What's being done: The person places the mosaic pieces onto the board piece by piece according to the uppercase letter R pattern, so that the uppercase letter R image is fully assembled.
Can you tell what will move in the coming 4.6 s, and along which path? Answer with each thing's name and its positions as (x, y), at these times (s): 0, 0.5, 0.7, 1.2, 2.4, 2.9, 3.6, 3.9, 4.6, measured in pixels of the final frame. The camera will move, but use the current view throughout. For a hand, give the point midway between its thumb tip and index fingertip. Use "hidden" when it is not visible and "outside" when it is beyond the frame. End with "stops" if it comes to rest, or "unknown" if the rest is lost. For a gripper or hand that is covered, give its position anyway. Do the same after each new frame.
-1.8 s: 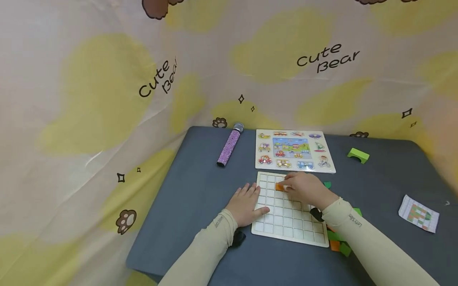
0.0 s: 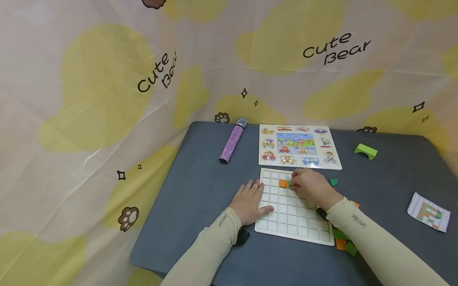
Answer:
orange square tile: hidden hidden hidden (355, 207) (300, 185) stops
dark green quarter-circle tile: (333, 182) (333, 182) (333, 182) (333, 182) (333, 182) (333, 182) (312, 185) (309, 187) hidden
right hand: (288, 192) (293, 183) (325, 184) (350, 210) (299, 190) (335, 179) (308, 189) stops

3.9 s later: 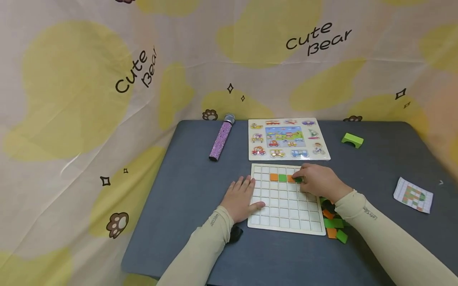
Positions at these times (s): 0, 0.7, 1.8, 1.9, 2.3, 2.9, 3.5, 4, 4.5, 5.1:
green square tile: hidden hidden (321, 183) (319, 182) (274, 185) stops
green square tile: (324, 202) (324, 202) (324, 202) (324, 202) (324, 202) (324, 202) (324, 202) (325, 197) (300, 186) (302, 186)
right hand: (294, 183) (295, 184) (318, 186) (314, 186) (274, 190) (270, 190) (323, 193) (322, 199) (299, 193) (307, 187)

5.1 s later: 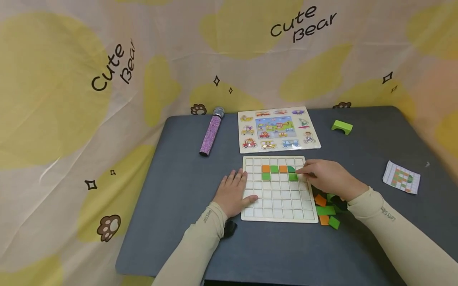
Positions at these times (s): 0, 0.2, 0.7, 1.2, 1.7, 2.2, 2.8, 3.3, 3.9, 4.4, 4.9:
orange square tile: (325, 190) (325, 190) (326, 188) (309, 179) (266, 185) stops
green square tile: (331, 197) (331, 197) (331, 197) (331, 197) (331, 197) (331, 197) (332, 196) (332, 195) (295, 188) (276, 186) (274, 184)
right hand: (298, 178) (311, 183) (322, 191) (303, 184) (265, 190) (265, 192) (317, 191) (329, 200) (292, 192) (274, 190) (269, 188)

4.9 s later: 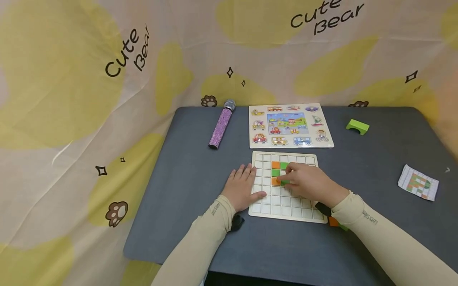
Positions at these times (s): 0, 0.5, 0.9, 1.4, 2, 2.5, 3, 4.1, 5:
orange square tile: hidden hidden (331, 199) (315, 190) (293, 182) stops
dark green quarter-circle tile: (348, 210) (348, 210) (348, 210) (348, 210) (348, 210) (348, 210) (349, 209) (302, 182) hidden
right hand: (279, 186) (313, 192) (330, 201) (311, 193) (290, 189) (319, 187) (344, 212) (301, 188) (298, 190)

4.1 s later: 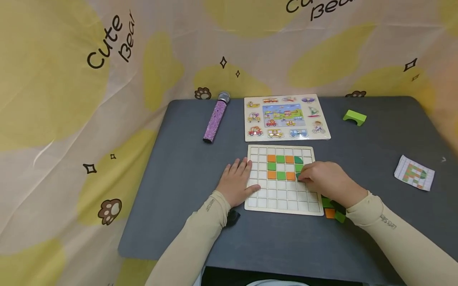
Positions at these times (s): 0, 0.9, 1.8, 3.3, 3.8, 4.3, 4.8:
green square tile: (336, 203) (336, 203) (336, 203) (336, 203) (336, 202) (320, 192) (282, 184)
orange square tile: hidden hidden hidden (346, 186) (335, 190) stops
right hand: (298, 182) (294, 185) (297, 182) (338, 188) (335, 207) (319, 199) (282, 190)

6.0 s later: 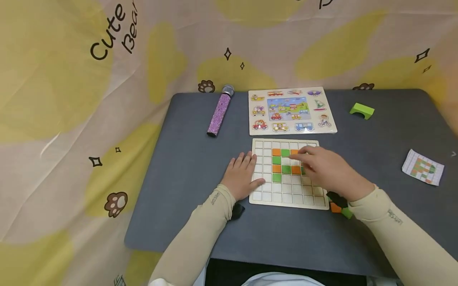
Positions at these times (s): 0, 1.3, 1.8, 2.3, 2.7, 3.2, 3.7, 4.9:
orange square tile: (356, 189) (356, 189) (356, 189) (356, 189) (357, 188) (358, 188) (290, 181) (288, 179)
right hand: (293, 165) (278, 194) (279, 194) (294, 190) (333, 187) (352, 190) (290, 186) (332, 209)

